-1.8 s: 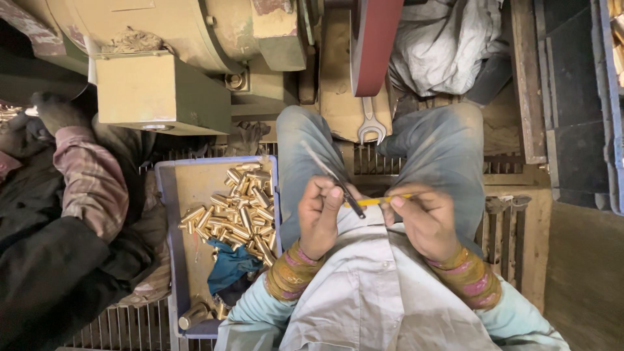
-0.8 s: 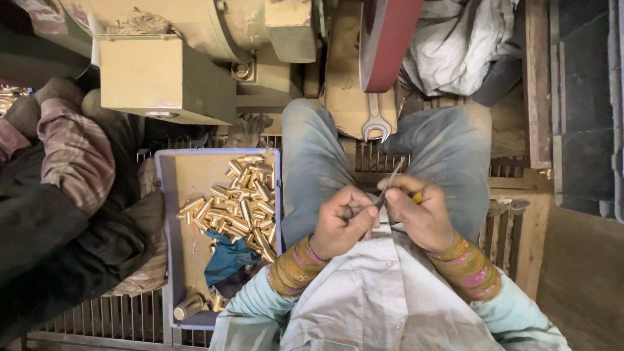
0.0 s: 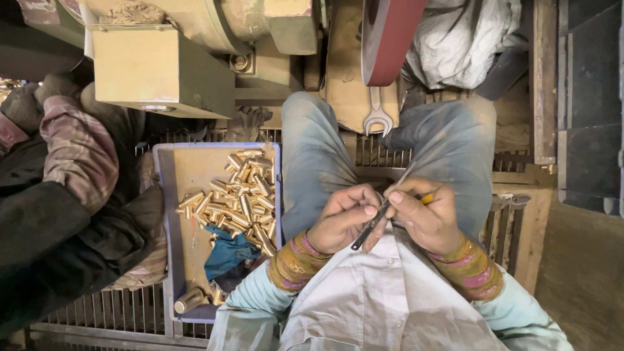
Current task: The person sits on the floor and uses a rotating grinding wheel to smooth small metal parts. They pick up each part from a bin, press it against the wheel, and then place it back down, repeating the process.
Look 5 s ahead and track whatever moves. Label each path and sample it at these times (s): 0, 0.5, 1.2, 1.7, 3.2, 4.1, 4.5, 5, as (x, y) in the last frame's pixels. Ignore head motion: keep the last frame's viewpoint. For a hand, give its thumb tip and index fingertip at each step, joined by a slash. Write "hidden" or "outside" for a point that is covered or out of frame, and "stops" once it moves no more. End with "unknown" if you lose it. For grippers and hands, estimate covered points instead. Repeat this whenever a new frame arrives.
black-handled scalpel: (381, 212) (386, 207) (389, 197) (392, 184) (445, 159) (473, 146) (485, 152) (487, 156)
dark red sanding belt: (395, 41) (395, 41) (395, 41) (395, 41) (395, 41) outside outside outside
left hand: (371, 208)/(378, 213) (374, 216)/(375, 211) (379, 217)/(375, 201) (380, 208)/(380, 189) (402, 329)/(404, 307) (541, 85)/(575, 48) (483, 220)/(492, 210) (387, 169)/(388, 171)
right hand: (397, 196)/(390, 197) (407, 194)/(398, 192) (408, 189)/(392, 185) (396, 189)/(387, 182) (450, 154)/(443, 148) (481, 138)/(473, 136) (486, 145)/(478, 140) (493, 149)/(487, 143)

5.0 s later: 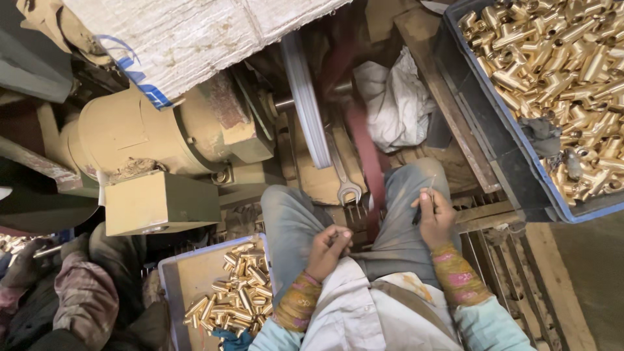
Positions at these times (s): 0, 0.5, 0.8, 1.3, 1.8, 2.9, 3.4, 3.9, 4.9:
black-handled scalpel: (424, 202) (424, 206) (424, 205) (429, 202) hidden hidden hidden (351, 193) (345, 203)
yellow-handled scalpel: hidden hidden hidden (437, 199) hidden hidden hidden (370, 184) (387, 190)
dark red sanding belt: (359, 122) (359, 122) (359, 122) (359, 122) (359, 122) (410, 66) (332, 173) stops
left hand: (347, 235)/(350, 236) (351, 237)/(353, 239) (352, 237)/(354, 240) (333, 235)/(335, 234) (305, 222)/(303, 225) (307, 211)/(305, 216) (311, 207)/(309, 212) (344, 219)/(334, 209) (367, 217)/(359, 225)
right hand: (424, 195)/(420, 191) (425, 196)/(422, 193) (425, 196)/(421, 193) (418, 190)/(423, 183) (400, 135)/(405, 126) (486, 9)/(484, 15) (455, 82)/(468, 71) (349, 184)/(345, 184) (377, 175)/(363, 181)

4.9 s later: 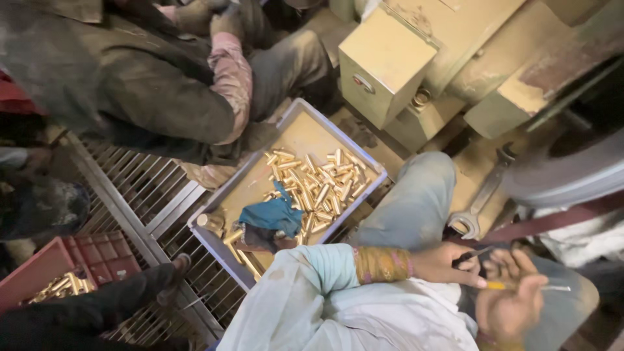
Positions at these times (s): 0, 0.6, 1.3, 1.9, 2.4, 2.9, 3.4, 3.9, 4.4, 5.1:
black-handled scalpel: (480, 253) (436, 167) (376, 46) (475, 276) (476, 261) (512, 286) (503, 281) (507, 277) hidden hidden
yellow-handled scalpel: (509, 287) (442, 182) (393, 60) (386, 62) stops
left hand: (480, 285)/(460, 275) (413, 183)/(407, 194) (384, 65)/(371, 61) (468, 282)/(464, 279) (465, 265)/(471, 253) (261, 159)/(261, 164) (259, 168)/(250, 169) (262, 169)/(249, 174) (284, 194)/(287, 191) (477, 314)/(487, 311)
right hand: (541, 282)/(512, 260) (472, 267)/(464, 255) (448, 269)/(446, 260) (481, 284)/(482, 277) (506, 278)/(498, 280) (530, 277)/(522, 267) (504, 268)/(502, 266) (504, 264)/(502, 263) unknown

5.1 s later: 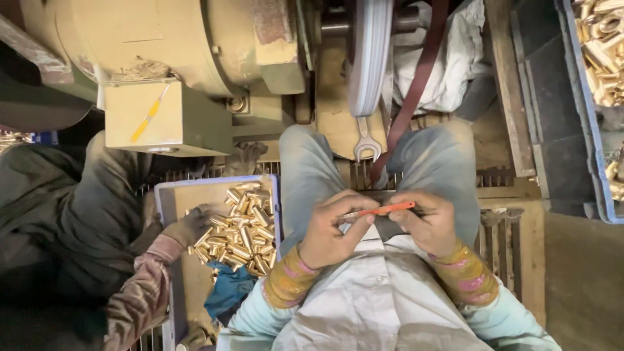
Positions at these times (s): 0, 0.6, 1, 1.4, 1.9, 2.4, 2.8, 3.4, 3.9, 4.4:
black-handled scalpel: hidden hidden hidden hidden hidden hidden (405, 174) (380, 142) stops
orange-handled scalpel: (378, 211) (367, 225) (364, 225) (361, 224) (360, 214) (358, 209) (355, 175) (347, 138) stops
left hand: (372, 217)/(373, 209) (358, 233)/(358, 220) (356, 233)/(356, 221) (353, 233)/(353, 223) (348, 223)/(352, 215) (345, 214)/(348, 208) (348, 180)/(348, 179) (343, 138)/(341, 139) stops
right hand: (393, 212)/(392, 203) (383, 231)/(386, 216) (385, 226)/(382, 218) (385, 225)/(377, 217) (390, 207)/(377, 214) (391, 204)/(381, 213) (376, 175)/(365, 180) (362, 139)/(354, 141) stops

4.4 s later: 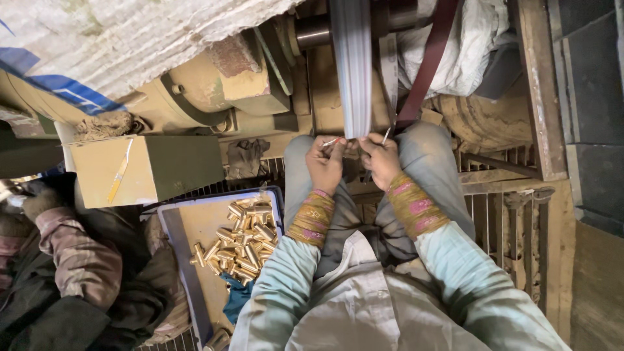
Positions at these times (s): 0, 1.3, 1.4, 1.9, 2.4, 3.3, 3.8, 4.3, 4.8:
right hand: (362, 139)/(358, 141) (355, 139)/(352, 141) stops

